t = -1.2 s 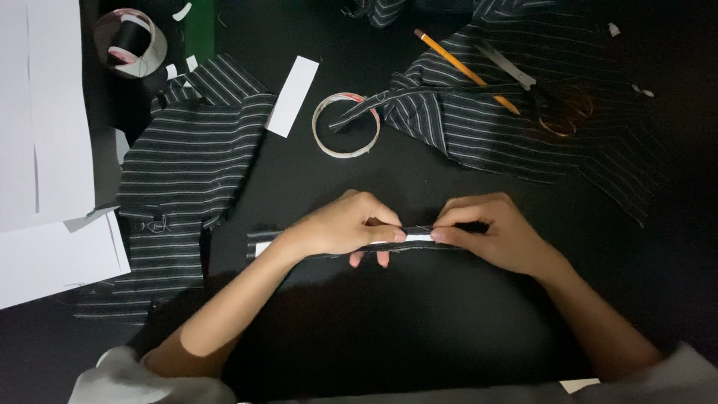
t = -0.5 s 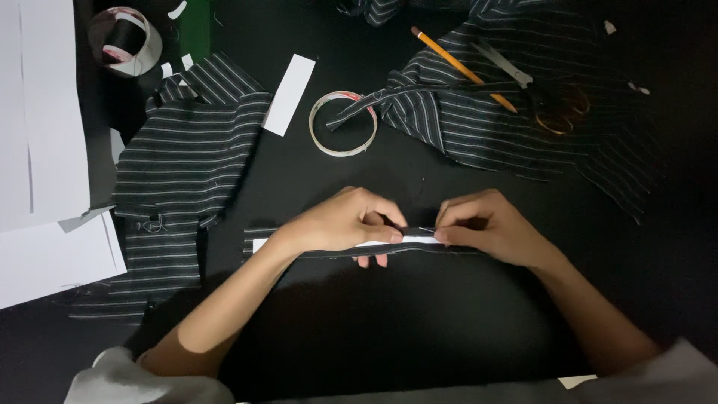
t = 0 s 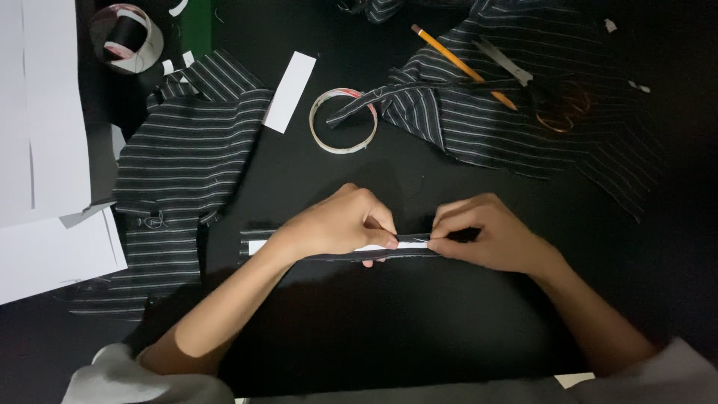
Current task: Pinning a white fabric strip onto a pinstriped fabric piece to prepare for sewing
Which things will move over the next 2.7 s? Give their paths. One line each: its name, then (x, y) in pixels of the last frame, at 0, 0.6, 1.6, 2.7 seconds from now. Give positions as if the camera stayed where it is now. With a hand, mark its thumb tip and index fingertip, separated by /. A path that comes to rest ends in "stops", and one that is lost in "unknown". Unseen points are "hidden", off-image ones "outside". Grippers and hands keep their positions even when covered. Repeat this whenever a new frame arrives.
pinstriped fabric strip with white band: (375, 249) (411, 231) (294, 243) (396, 208)
left hand: (391, 243)/(400, 244) (402, 236)/(396, 244) (400, 212)/(416, 208) (388, 206)/(394, 214)
right hand: (429, 245)/(428, 254) (427, 229)/(436, 241) (430, 209)/(433, 210) (620, 112)/(623, 100)

